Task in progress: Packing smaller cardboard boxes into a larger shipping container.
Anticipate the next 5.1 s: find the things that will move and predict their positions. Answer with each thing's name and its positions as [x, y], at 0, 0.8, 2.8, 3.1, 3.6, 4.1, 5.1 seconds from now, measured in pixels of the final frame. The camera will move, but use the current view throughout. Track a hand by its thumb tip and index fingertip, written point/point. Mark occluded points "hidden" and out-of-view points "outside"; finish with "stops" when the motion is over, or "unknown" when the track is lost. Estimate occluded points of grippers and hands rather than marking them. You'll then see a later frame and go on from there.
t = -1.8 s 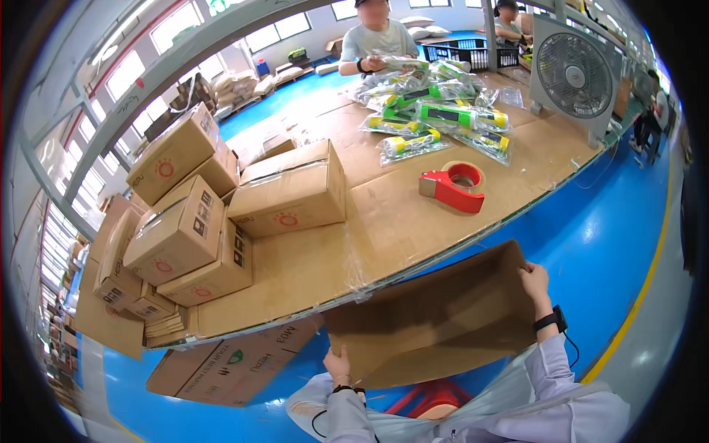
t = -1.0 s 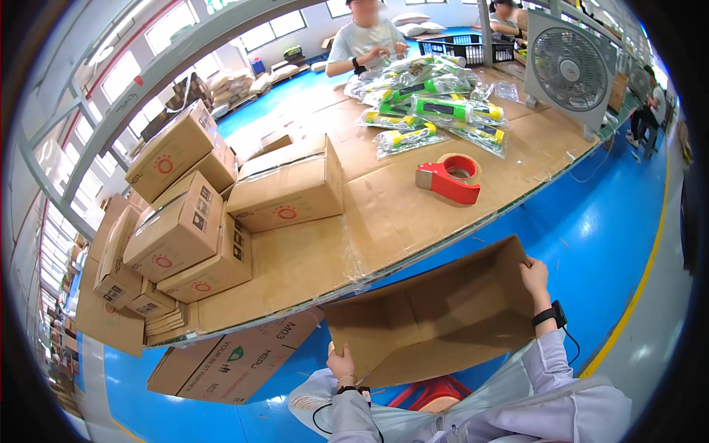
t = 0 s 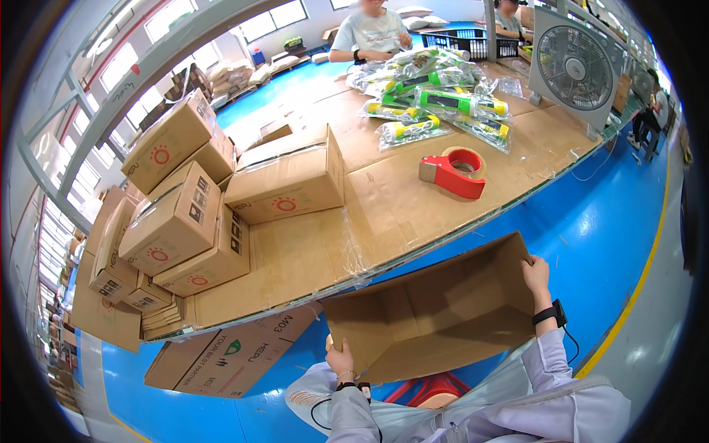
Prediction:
large open shipping carton: [430, 311] [430, 311] [407, 307] [404, 316] [410, 312] [404, 315] [406, 317]
small taped HEPU box: [287, 176] [287, 176] [287, 176] [287, 176] [287, 176] [287, 176] [309, 166]
left hand: [344, 339]/[338, 340] [346, 338]/[339, 340] [335, 366]/[323, 367] [359, 380]/[341, 380] [359, 359]/[351, 358] stops
right hand: [523, 260]/[526, 260] [525, 260]/[526, 261] [483, 288]/[497, 268] [435, 265]/[449, 233] [398, 175]/[417, 125] [307, 172]/[305, 131] [289, 137]/[307, 122]

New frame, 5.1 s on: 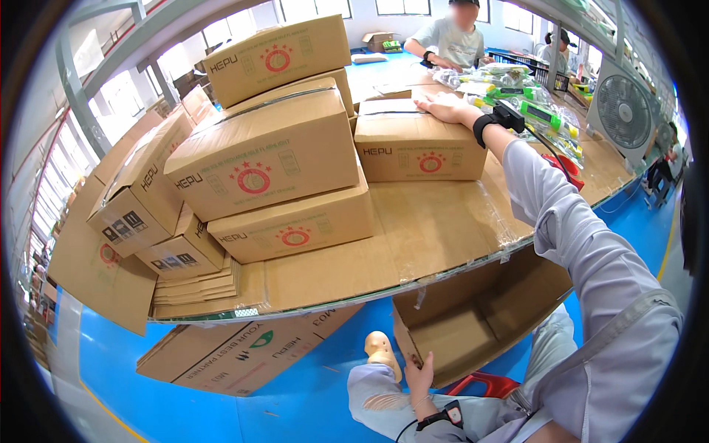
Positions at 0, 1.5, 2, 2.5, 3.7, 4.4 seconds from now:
large open shipping carton: [479, 313] [543, 278] stops
small taped HEPU box: [421, 138] [470, 224] [524, 252] [564, 246] [569, 296] [572, 329]
left hand: [429, 353]/[411, 353] [455, 279]/[446, 267] [560, 313]/[497, 293] [580, 310]/[556, 264] [560, 343]/[540, 295] [548, 343]/[514, 341]
right hand: [415, 102]/[423, 96] [508, 222]/[528, 189] [546, 236]/[539, 225] [582, 253]/[556, 253] [584, 301]/[566, 293] [595, 307]/[573, 315]

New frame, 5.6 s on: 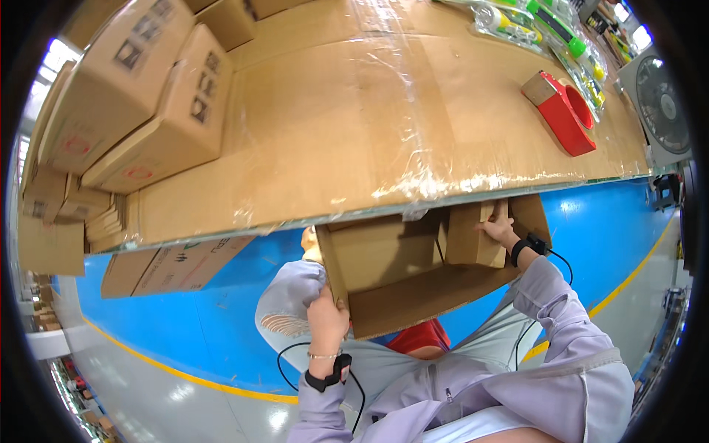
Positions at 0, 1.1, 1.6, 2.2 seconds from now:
large open shipping carton: [427, 264] [445, 268] [421, 248] [421, 248]
small taped HEPU box: [476, 235] [480, 253] [467, 228] [467, 228]
small taped HEPU box: [111, 78] [111, 78] [111, 78] [137, 78]
left hand: [340, 301]/[332, 280] [337, 297]/[330, 280] [301, 263]/[290, 251] [64, 131]/[74, 139]
right hand: [475, 224]/[502, 195] [472, 235]/[479, 232] [412, 284]/[404, 265] [373, 298]/[349, 269]

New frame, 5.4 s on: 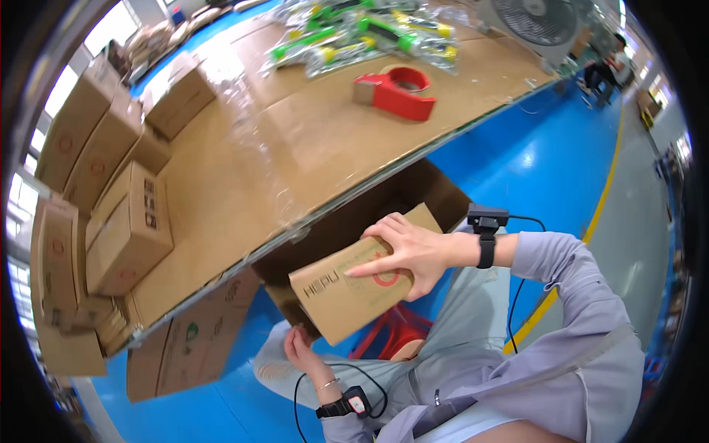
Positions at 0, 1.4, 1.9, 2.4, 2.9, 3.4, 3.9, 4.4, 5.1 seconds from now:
large open shipping carton: [349, 235] [397, 274] [398, 286] [396, 249] [357, 256] [344, 270] stops
small taped HEPU box: [363, 274] [427, 249] [417, 247] [408, 245] [384, 250] stops
small taped HEPU box: [130, 229] [130, 229] [130, 229] [130, 229] [130, 229] [130, 229] [137, 239] [153, 254] [220, 254]
left hand: [295, 330]/[296, 322] [352, 329]/[350, 334] [352, 352]/[347, 357] [321, 320]/[317, 327] [297, 318]/[293, 318] [123, 281]/[125, 292] [113, 272]/[109, 296] [135, 339]/[138, 312] [170, 335]/[156, 302]
right hand: [407, 290]/[353, 274] [415, 249]/[415, 227] [400, 259]/[402, 237] [400, 249]/[405, 234] [392, 237]/[397, 228] [367, 331]/[346, 316] [238, 231]/[224, 189] [187, 201]/[188, 190] [291, 269]/[174, 199]

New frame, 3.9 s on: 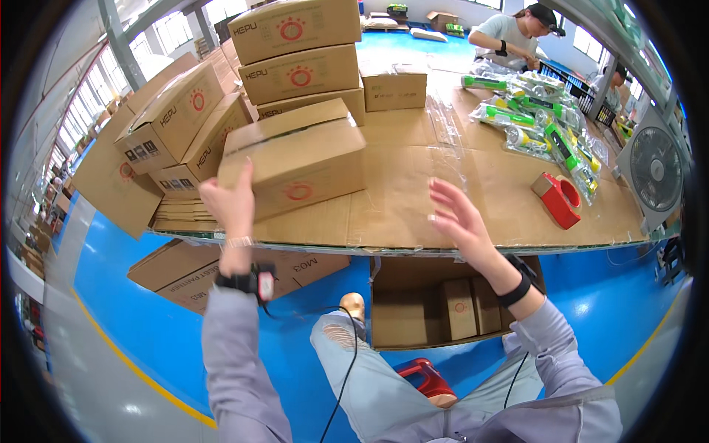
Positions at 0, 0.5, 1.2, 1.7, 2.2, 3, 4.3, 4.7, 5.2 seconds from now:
large open shipping carton: [449, 301] [449, 301] [449, 301] [449, 301] [450, 301] [486, 326] [466, 321] [455, 306] [468, 291]
small taped HEPU box: [294, 158] [314, 182] [436, 229] [507, 325] [529, 299] [477, 310] [452, 331] [443, 307] [443, 307]
left hand: [250, 164]/[219, 180] [238, 235]/[251, 216] [328, 261]/[323, 223] [357, 304]/[354, 293] [380, 324]/[367, 327] [452, 356]/[442, 366] [395, 330]/[385, 340] [379, 319]/[370, 326] [235, 109]/[220, 110]
right hand: [433, 221]/[433, 183] [397, 168]/[388, 160] [484, 272]/[482, 170] [523, 350]/[505, 312] [531, 322]/[526, 282] [461, 335]/[474, 295] [448, 325]/[455, 306] [439, 343]/[441, 329] [422, 341]/[401, 313]

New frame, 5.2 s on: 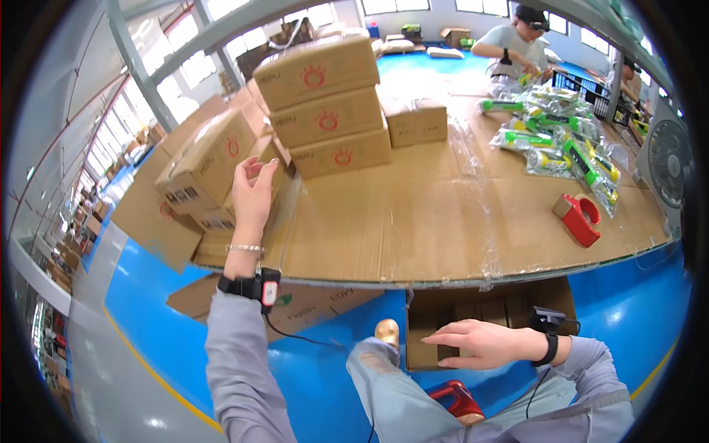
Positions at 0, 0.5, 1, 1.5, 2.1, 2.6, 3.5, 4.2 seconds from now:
large open shipping carton: [487, 318] [487, 318] [487, 318] [487, 318] [487, 318] [487, 318] [514, 321] [519, 280]
small taped HEPU box: [317, 70] [323, 75] [324, 74] [428, 199] [433, 204] [475, 302] [525, 329] [474, 363]
left hand: [271, 160]/[257, 158] [280, 83]/[258, 91] [287, 104]/[281, 103] [383, 230]/[343, 214] [375, 290]/[371, 278] [411, 332]/[406, 316] [441, 361]/[433, 370] [461, 370]/[456, 379]
right hand: [447, 366]/[428, 342] [479, 96]/[493, 65] [381, 76]/[379, 76] [493, 210]/[496, 189] [448, 236]/[402, 157] [487, 356]/[463, 369] [532, 346]/[520, 314] [461, 349]/[481, 324]

